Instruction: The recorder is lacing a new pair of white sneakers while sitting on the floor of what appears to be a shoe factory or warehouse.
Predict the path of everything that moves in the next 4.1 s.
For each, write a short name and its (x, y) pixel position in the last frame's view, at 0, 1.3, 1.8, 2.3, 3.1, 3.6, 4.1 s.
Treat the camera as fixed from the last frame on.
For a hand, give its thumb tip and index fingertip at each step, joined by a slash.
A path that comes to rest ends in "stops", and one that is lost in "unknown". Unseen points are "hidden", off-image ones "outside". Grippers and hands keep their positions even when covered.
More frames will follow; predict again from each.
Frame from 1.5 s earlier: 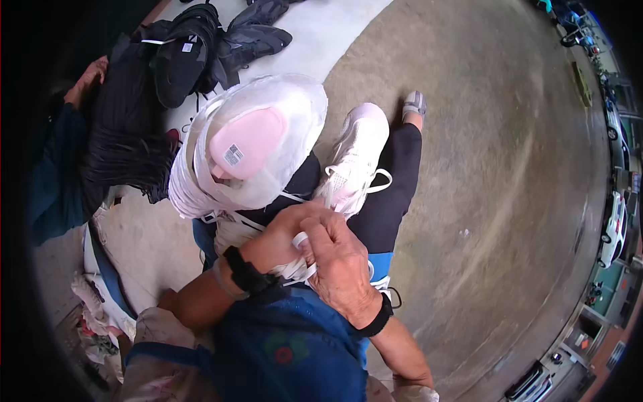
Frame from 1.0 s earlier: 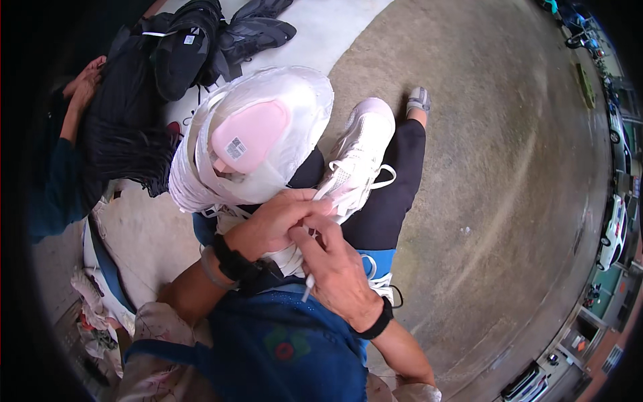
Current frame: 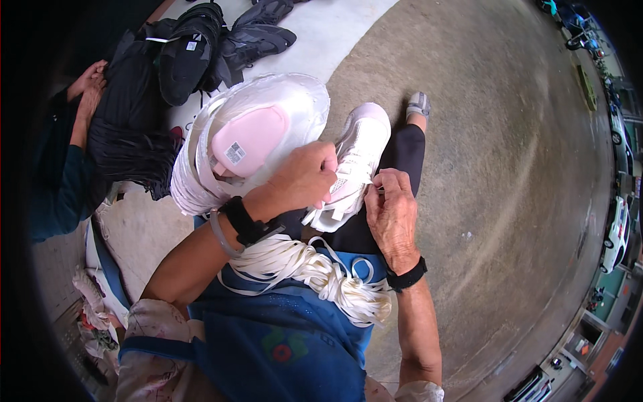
left hand: (330, 172)/(331, 169) (323, 218)/(315, 203) (329, 213)/(323, 208) (311, 190)/(318, 202) (323, 187)/(318, 200) (349, 237)/(341, 238) (341, 245)/(336, 246)
right hand: (373, 189)/(376, 183) (370, 200)/(374, 191) (351, 203)/(353, 192) (326, 213)/(326, 201) (344, 240)/(344, 229) (352, 215)/(335, 218) (348, 210)/(336, 206)

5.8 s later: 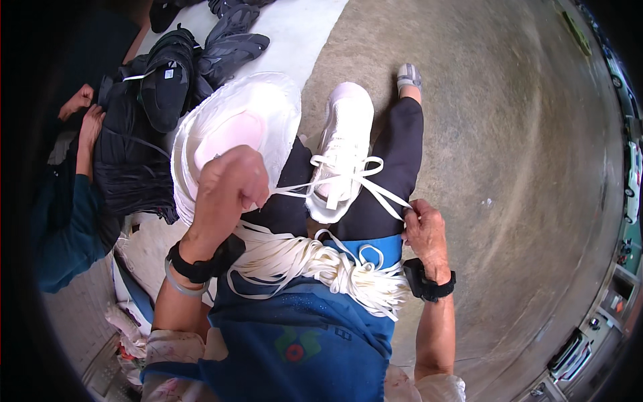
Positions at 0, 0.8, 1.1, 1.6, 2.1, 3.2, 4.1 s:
white shoelace: (347, 177) (344, 171) (343, 170) (346, 171) (342, 170) (344, 173) (360, 163)
left hand: (251, 158)/(247, 193) (304, 190)/(298, 188) (294, 191)/(293, 186) (295, 186)/(296, 183) (296, 188)/(295, 184) (307, 193)/(297, 198) (319, 216)/(318, 172)
right hand: (407, 217)/(401, 218) (385, 193)/(387, 183) (378, 210)/(376, 201) (407, 197)/(408, 184) (372, 204)/(373, 190) (383, 201)/(380, 190) (343, 191)/(337, 164)

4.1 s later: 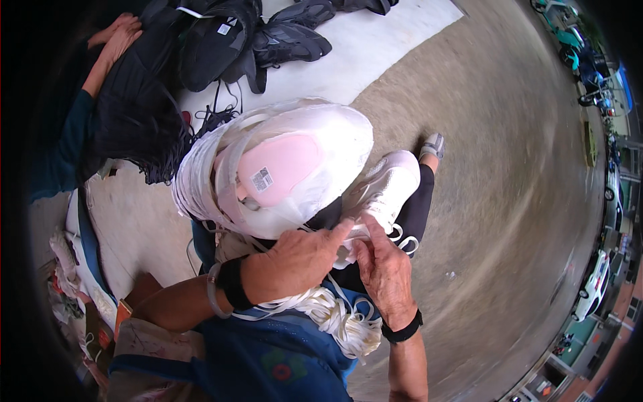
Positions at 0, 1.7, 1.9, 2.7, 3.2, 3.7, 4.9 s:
white shoelace: (386, 227) (376, 230) (376, 231) (368, 231) stops
left hand: (329, 258)/(346, 219) (344, 280)/(357, 240) (341, 280)/(352, 240) (322, 246)/(318, 238) (346, 220)/(347, 207) (338, 212)/(336, 208) (342, 276)/(331, 275)
right hand: (361, 244)/(365, 219) (382, 246)/(383, 244) (381, 246)/(382, 242) (373, 273)/(374, 267) (366, 277)/(368, 268) (378, 266)/(372, 262) (346, 310)/(340, 301)

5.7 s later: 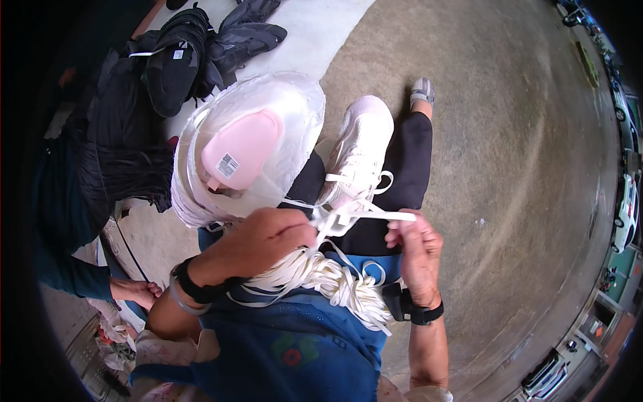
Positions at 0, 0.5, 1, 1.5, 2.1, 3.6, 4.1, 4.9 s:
white shoelace: (354, 206) (365, 195) (358, 194) (355, 189) (356, 187) stops
left hand: (311, 237)/(308, 246) (248, 206)/(248, 226) (310, 178)/(291, 209) (302, 211)/(299, 211) (309, 201)/(308, 200) (317, 180)/(314, 182) (313, 180)/(313, 178) (314, 195)/(310, 191)
right hand: (402, 221)/(390, 220) (506, 232)/(501, 227) (456, 224)/(440, 219) (381, 215)/(380, 208) (391, 209)/(391, 204) (384, 206)/(385, 205) (381, 203)/(382, 202) (382, 204)/(383, 200)

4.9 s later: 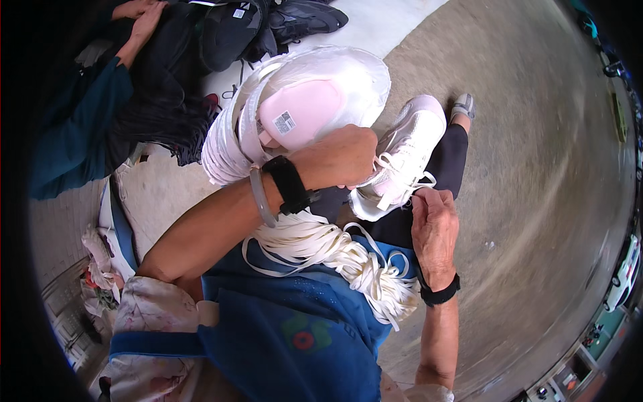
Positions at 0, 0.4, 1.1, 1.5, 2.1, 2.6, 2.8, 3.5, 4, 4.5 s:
left hand: (353, 178)/(349, 172) (362, 175)/(357, 178) (368, 175)/(364, 170) (367, 179)/(366, 169) (368, 168)/(373, 155) (368, 171)/(378, 164) (369, 165)/(377, 158) (367, 165)/(366, 161) (366, 164)/(367, 162) (372, 167)/(371, 157)
right hand: (418, 200)/(419, 196) (422, 199)/(422, 196) (401, 207)/(417, 205) (402, 203)/(412, 204) (406, 199)/(411, 191) (409, 194)/(409, 191) (412, 196)/(411, 193) (408, 171)/(405, 174) (375, 180)/(380, 176) (377, 195)/(383, 186)

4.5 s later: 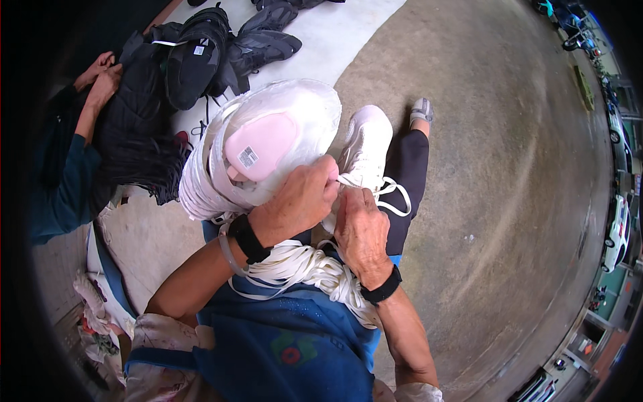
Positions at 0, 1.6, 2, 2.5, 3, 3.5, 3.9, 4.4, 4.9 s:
white shoelace: (367, 187) (366, 189) (364, 188) (359, 176) (361, 181) (367, 184) (373, 181) (372, 178) (373, 185)
left hand: (333, 185)/(332, 176) (339, 183)/(339, 178) (327, 177)/(328, 174) (337, 185)/(334, 181) (339, 193)/(335, 192) (336, 178)/(337, 175) (347, 186)/(344, 178) (351, 183)/(346, 175) (349, 170)/(343, 169)
right hand: (343, 210)/(347, 201) (395, 186)/(387, 192) (388, 193)/(380, 197) (381, 174)/(380, 168) (401, 181)/(400, 173) (394, 209)/(392, 203) (367, 204)/(373, 193) (357, 195)/(365, 192) (343, 204)/(346, 198)

